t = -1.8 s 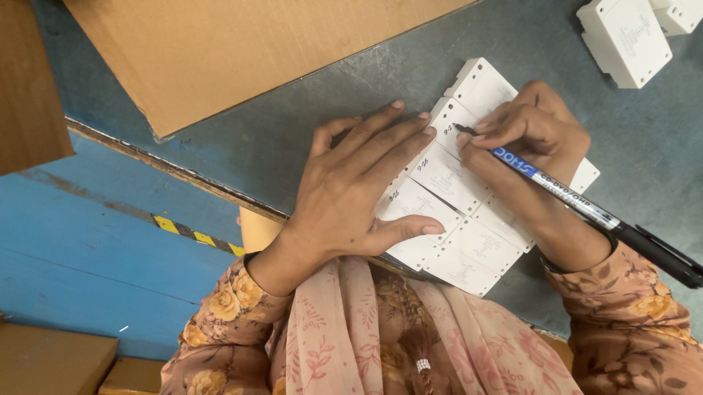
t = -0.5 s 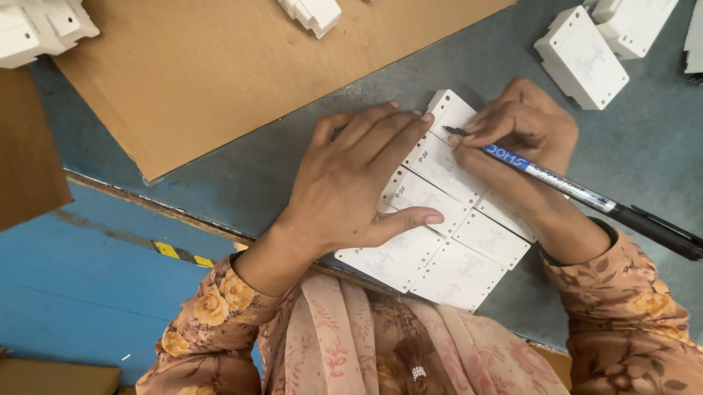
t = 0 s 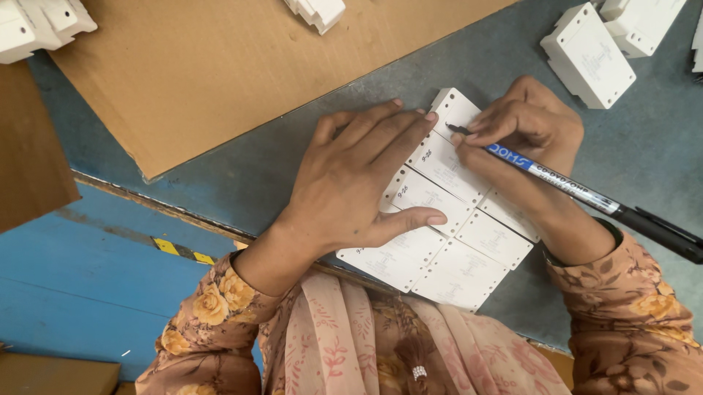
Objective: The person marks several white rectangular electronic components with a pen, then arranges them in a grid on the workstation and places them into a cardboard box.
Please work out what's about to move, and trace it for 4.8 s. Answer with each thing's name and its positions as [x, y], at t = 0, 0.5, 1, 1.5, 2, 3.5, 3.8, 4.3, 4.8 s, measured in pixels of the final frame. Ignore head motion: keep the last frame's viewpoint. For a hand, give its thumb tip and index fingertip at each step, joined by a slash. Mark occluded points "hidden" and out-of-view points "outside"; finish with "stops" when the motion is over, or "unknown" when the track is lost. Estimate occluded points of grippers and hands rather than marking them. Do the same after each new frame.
black and blue marker pen: [578, 191] [578, 189] [581, 191] [581, 189] [582, 186] [531, 341] [534, 327] [531, 301] [467, 210]
left hand: [444, 219]/[424, 116] [444, 220]/[424, 117] [444, 220]/[424, 116] [444, 218]/[424, 117] [444, 219]/[424, 117] [406, 274]/[418, 274] [410, 268]/[419, 271] [406, 250]/[413, 251] [412, 227]/[416, 233]
right hand: [461, 140]/[479, 146] [461, 142]/[479, 145] [465, 139]/[484, 146] [464, 131]/[485, 142] [467, 130]/[488, 141] [439, 280]/[461, 293] [433, 268]/[457, 281] [435, 253]/[454, 264] [436, 201]/[455, 210]

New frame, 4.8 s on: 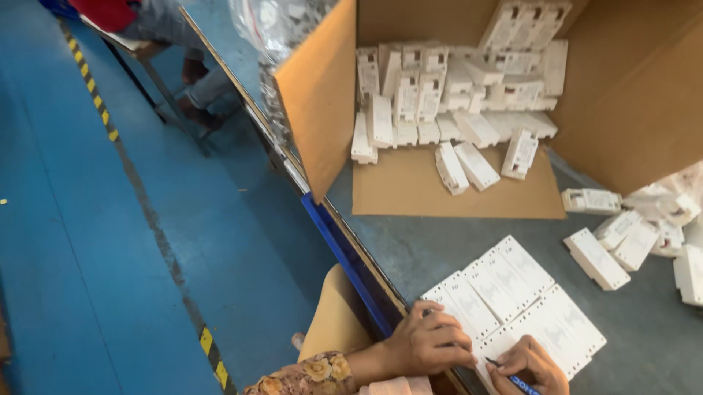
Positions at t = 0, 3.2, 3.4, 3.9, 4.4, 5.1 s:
black and blue marker pen: [516, 380] hidden hidden outside [526, 359] [491, 374]
set of three white components: [467, 307] [467, 307] [467, 307] [467, 307] [467, 307] [455, 316]
blue plastic crate: [351, 263] [359, 272] stops
left hand: [466, 357]/[469, 361] [387, 328]/[387, 291] [376, 315]/[388, 294] [379, 311]/[377, 313] [390, 349]/[398, 320] [416, 353]/[477, 295]

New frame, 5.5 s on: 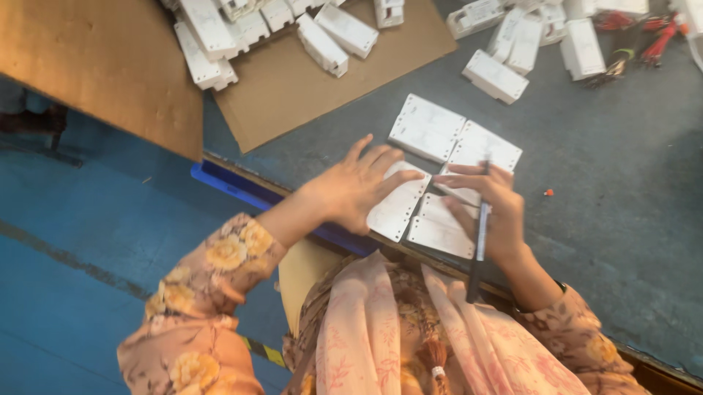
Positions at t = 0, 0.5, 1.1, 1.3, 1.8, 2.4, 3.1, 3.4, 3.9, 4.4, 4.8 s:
black and blue marker pen: [481, 230] [521, 231] [516, 243] [511, 241] [500, 250] [514, 243] [490, 195] [450, 178] [555, 192] [516, 226] [499, 257]
set of three white components: [391, 197] [289, 254] hidden hidden hidden hidden hidden hidden hidden hidden hidden
pair of white components: [427, 127] [427, 127] [427, 127] [427, 127] [394, 141] [285, 209] hidden hidden hidden hidden hidden
row of five white components: [466, 189] [466, 189] [466, 189] [466, 189] [466, 189] [466, 189] [461, 193] [421, 179] [443, 174] stops
left hand: [370, 233]/[420, 170] [291, 299]/[294, 226] [321, 252]/[312, 212] [357, 276]/[376, 237] [377, 168]/[394, 106] [296, 230]/[276, 198] [428, 254]/[444, 242] [389, 241]/[400, 225] [401, 235]/[396, 204] [400, 239]/[396, 217] [404, 230]/[403, 219]
right hand: [443, 196]/[450, 184] [490, 193]/[502, 198] [487, 205]/[500, 203] [483, 203]/[494, 199] [472, 216]/[482, 212] [481, 207]/[495, 207] [465, 181]/[481, 160] [430, 170]/[440, 147] [544, 169]/[504, 144] [448, 207]/[456, 205] [419, 234]/[431, 236]

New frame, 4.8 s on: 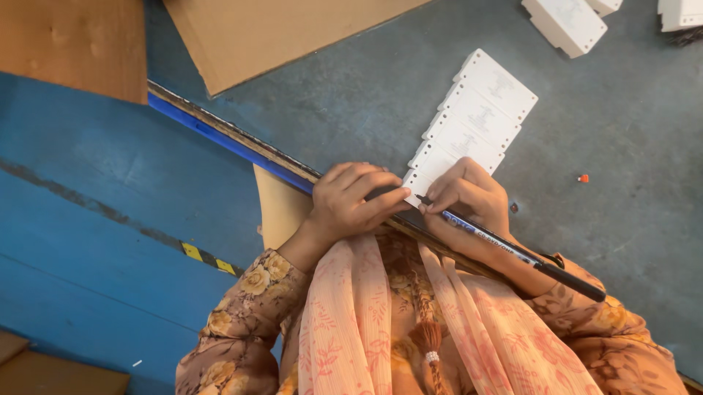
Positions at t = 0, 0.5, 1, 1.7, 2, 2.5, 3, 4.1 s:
black and blue marker pen: [511, 247] [508, 262] [510, 263] [511, 262] [509, 262] [512, 262] [513, 260] [517, 258]

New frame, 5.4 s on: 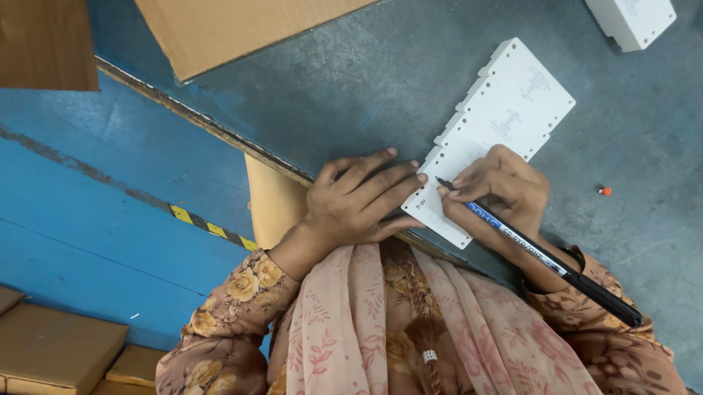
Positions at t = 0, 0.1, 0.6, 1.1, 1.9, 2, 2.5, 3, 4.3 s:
black and blue marker pen: [538, 251] [543, 251] [551, 250] [546, 250] [545, 249] [549, 252] [591, 221] [566, 226] [569, 228]
left hand: [426, 217]/[421, 173] [426, 218]/[421, 174] [426, 218]/[421, 174] [426, 218]/[421, 174] [426, 219]/[421, 175] [425, 219]/[420, 176] [442, 240]/[437, 151] [449, 234]/[440, 145] [447, 229]/[440, 146]
right hand: [442, 195]/[462, 196] [443, 194]/[462, 196] [448, 198]/[465, 198] [449, 192]/[468, 195] [450, 191]/[470, 195] [451, 190]/[470, 197] [478, 159]/[497, 164] [463, 171]/[482, 170] [463, 170]/[485, 173]

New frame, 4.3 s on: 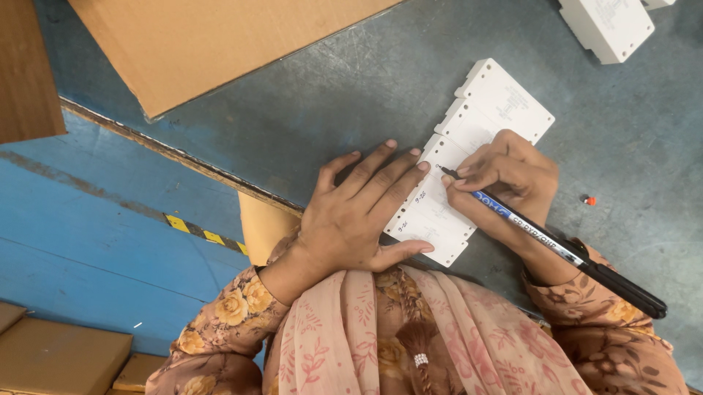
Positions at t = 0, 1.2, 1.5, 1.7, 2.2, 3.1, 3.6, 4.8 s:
black and blue marker pen: [552, 240] [557, 241] [552, 237] [558, 239] [592, 209] [582, 206] [588, 208] [580, 203]
left hand: [431, 244]/[421, 162] [431, 246]/[421, 163] [431, 246]/[421, 163] [430, 245]/[420, 163] [442, 235]/[430, 138] [447, 231]/[435, 137] stops
right hand: [447, 182]/[468, 186] [450, 175]/[474, 184] [452, 171]/[475, 181] [451, 173]/[475, 183] [489, 146]/[514, 151] [464, 148]/[489, 153] [468, 150]/[494, 156] [470, 140]/[493, 148]

